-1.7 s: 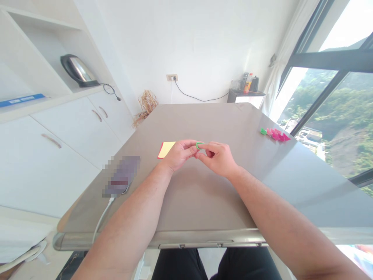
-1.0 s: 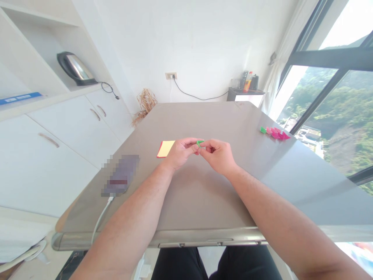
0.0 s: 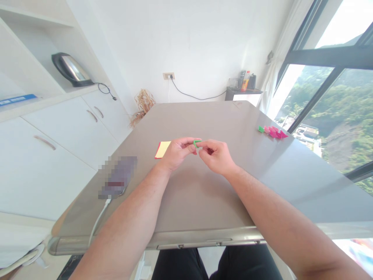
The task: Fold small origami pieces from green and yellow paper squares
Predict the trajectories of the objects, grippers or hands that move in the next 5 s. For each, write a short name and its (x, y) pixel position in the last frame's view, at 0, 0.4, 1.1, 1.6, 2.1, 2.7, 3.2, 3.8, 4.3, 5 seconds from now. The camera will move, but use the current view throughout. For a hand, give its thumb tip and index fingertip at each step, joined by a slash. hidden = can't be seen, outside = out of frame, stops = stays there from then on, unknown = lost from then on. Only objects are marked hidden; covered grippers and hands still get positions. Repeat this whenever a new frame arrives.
right hand: (203, 152)/(195, 150) (202, 152)/(194, 148) (198, 148)/(194, 148) (197, 148)/(196, 148) (197, 148)/(195, 145) (199, 149)/(195, 147) (200, 144)/(199, 149) (202, 142)/(204, 145) (199, 144)/(202, 143) (198, 146)/(201, 147)

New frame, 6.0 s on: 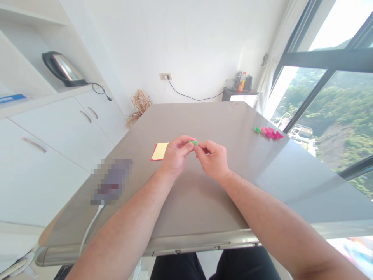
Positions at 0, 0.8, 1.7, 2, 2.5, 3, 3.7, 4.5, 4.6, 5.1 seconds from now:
folded green origami paper: (195, 143) (198, 144) (200, 151) (199, 148) (198, 151) (198, 146) (199, 149) stops
left hand: (197, 143)/(194, 142) (199, 144)/(197, 144) (199, 149)/(198, 153) (202, 151)/(199, 155) (195, 148)/(197, 152) (198, 149)/(198, 155) (197, 151)/(197, 156) (197, 152)/(193, 160) stops
right hand: (196, 147)/(195, 152) (201, 143)/(201, 146) (202, 148)/(204, 151) (204, 148)/(205, 151) (201, 148)/(203, 152) (203, 146)/(201, 148) (203, 151)/(203, 154) (205, 148)/(204, 151) stops

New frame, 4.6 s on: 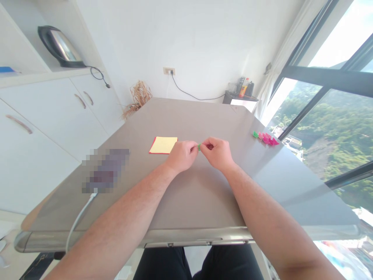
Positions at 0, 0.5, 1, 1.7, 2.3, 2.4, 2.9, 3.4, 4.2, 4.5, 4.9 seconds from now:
left hand: (196, 149)/(193, 157) (196, 149)/(193, 157) (196, 147)/(196, 155) (197, 146)/(198, 154) (197, 149)/(196, 157) (197, 150)/(196, 158) (196, 151)/(193, 158) (198, 152)/(198, 159) (195, 151)/(195, 158) (194, 148)/(194, 153) (200, 147)/(197, 150)

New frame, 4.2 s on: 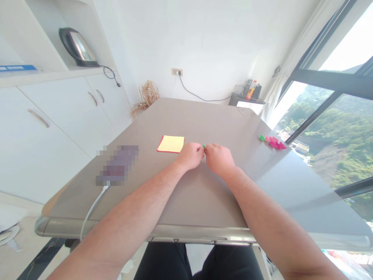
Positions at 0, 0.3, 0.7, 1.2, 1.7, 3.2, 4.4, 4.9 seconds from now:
left hand: (202, 150)/(201, 158) (201, 148)/(200, 152) (207, 147)/(204, 150) (207, 150)/(207, 151) (207, 149)/(205, 150) (206, 148)/(205, 146) stops
right hand: (209, 153)/(207, 155) (208, 147)/(207, 149) (205, 148)/(205, 147) (206, 147)/(210, 147) (207, 146)/(208, 146) (206, 147)/(209, 149) (205, 150)/(207, 153) (206, 146)/(209, 150)

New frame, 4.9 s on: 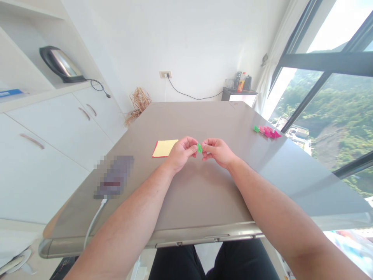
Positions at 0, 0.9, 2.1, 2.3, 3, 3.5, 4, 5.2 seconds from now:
left hand: (199, 147)/(196, 147) (198, 144)/(195, 145) (199, 145)/(201, 139) (200, 146)/(202, 139) (199, 146)/(202, 140) (197, 145)/(196, 144) (197, 146)/(195, 146) (197, 149)/(196, 149)

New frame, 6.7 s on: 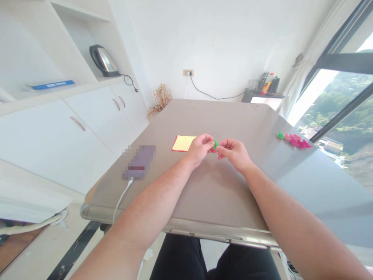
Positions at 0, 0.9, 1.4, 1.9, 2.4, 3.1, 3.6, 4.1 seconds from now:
left hand: (216, 143)/(212, 143) (216, 145)/(213, 144) (214, 146)/(214, 145) (213, 145)/(214, 145) (210, 137)/(208, 137) (212, 136)/(209, 137) (213, 136)/(209, 138) (217, 142)/(213, 138)
right hand: (214, 148)/(218, 149) (214, 147)/(219, 150) (218, 147)/(219, 148) (218, 147)/(218, 150) (220, 145)/(223, 145) (216, 146)/(218, 146) (217, 143)/(222, 144) (217, 143)/(220, 139)

